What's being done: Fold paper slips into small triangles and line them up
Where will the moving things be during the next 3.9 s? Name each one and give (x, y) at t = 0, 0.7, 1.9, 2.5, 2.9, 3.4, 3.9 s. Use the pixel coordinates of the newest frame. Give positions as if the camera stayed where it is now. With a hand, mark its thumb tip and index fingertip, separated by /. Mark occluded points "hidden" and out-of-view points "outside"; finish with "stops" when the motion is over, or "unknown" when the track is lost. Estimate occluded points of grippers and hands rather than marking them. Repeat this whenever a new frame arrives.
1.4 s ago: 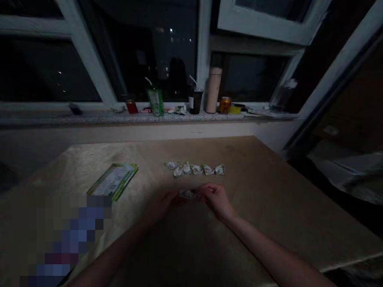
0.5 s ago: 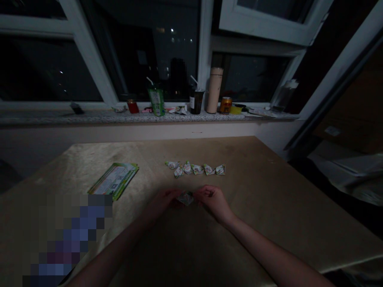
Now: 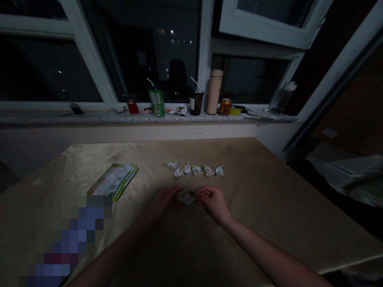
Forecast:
folded green-white paper triangle: (186, 197) (185, 198) (173, 181) (165, 173) (167, 175) stops
left hand: (179, 187)/(186, 192) (182, 191)/(186, 196) (159, 179)/(161, 179) (156, 175)/(160, 170) (158, 177)/(161, 172) stops
right hand: (193, 193)/(196, 196) (193, 192)/(194, 195) (179, 178)/(182, 181) (171, 168)/(173, 172) (173, 168)/(174, 173) (172, 171)/(173, 174) (173, 171)/(175, 174)

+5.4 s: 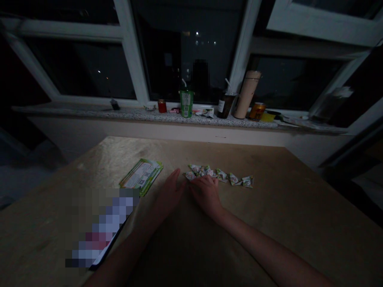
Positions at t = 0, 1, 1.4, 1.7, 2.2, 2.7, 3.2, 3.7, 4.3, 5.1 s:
green-white printed paper slip: (142, 175) (142, 175) (143, 175) (142, 175) (143, 179) (142, 178) (152, 183) (175, 199) (196, 208) (220, 219)
left hand: (183, 182)/(180, 171) (151, 188)/(151, 175) (135, 188)/(137, 176) (134, 191)/(135, 181) (137, 195)/(144, 185) (143, 191)/(150, 183) (150, 190)/(160, 187) (170, 217)/(177, 196) (190, 240)/(195, 204) (208, 251)/(216, 213)
right hand: (192, 186)/(189, 184) (175, 191)/(171, 187) (159, 193)/(152, 184) (143, 201)/(143, 180) (144, 205)/(144, 189) (154, 192)/(149, 188) (170, 192)/(160, 185) (194, 208)/(183, 203) (213, 219)/(202, 215) (236, 249)/(224, 223)

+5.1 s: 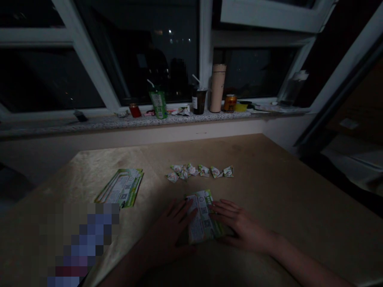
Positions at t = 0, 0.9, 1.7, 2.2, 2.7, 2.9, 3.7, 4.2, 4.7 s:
green-white printed paper slip: (202, 216) (202, 217) (200, 206) stops
left hand: (194, 251)/(199, 211) (192, 243)/(200, 213) (188, 238)/(195, 210) (191, 241)/(198, 211) (195, 246)/(200, 215) stops
right hand: (221, 241)/(209, 218) (220, 251)/(206, 214) (206, 202)/(214, 208) (207, 200)/(211, 205) (208, 200)/(207, 193) (208, 199)/(209, 187) (208, 202)/(204, 203) stops

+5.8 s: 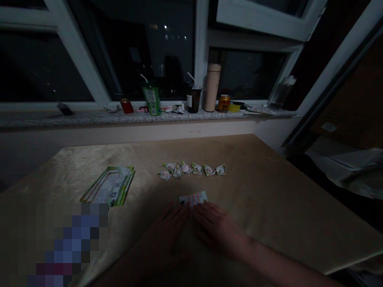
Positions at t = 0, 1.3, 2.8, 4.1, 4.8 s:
left hand: (188, 255)/(192, 210) (198, 255)/(196, 217) (187, 261)/(184, 219) (195, 231)/(194, 204) (189, 213)/(193, 215)
right hand: (198, 232)/(190, 214) (195, 240)/(191, 215) (211, 228)/(202, 213) (211, 238)/(196, 225) (206, 221)/(200, 217)

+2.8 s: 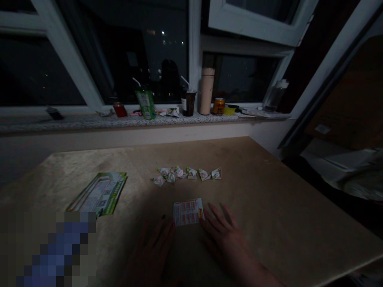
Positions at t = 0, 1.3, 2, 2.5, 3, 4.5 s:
left hand: (181, 275)/(178, 228) (189, 240)/(189, 210) (183, 221)/(187, 223) (180, 221)/(184, 202) (191, 248)/(194, 218) (195, 247)/(195, 213)
right hand: (206, 237)/(197, 221) (206, 248)/(190, 234) (201, 229)/(195, 225) (196, 202)/(196, 209) (198, 204)/(196, 202) (196, 205)/(195, 208)

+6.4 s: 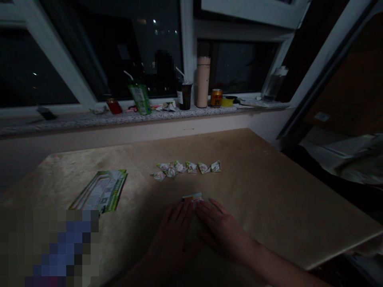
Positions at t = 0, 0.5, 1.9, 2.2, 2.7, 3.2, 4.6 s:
left hand: (200, 240)/(197, 206) (200, 244)/(197, 208) (190, 241)/(190, 212) (188, 241)/(191, 212) (189, 248)/(189, 213) (188, 251)/(190, 211) (191, 256)/(194, 212)
right hand: (201, 234)/(193, 211) (201, 233)/(192, 211) (197, 235)/(193, 211) (198, 234)/(193, 211) (196, 234)/(192, 211) (197, 234)/(193, 211) (202, 226)/(196, 208)

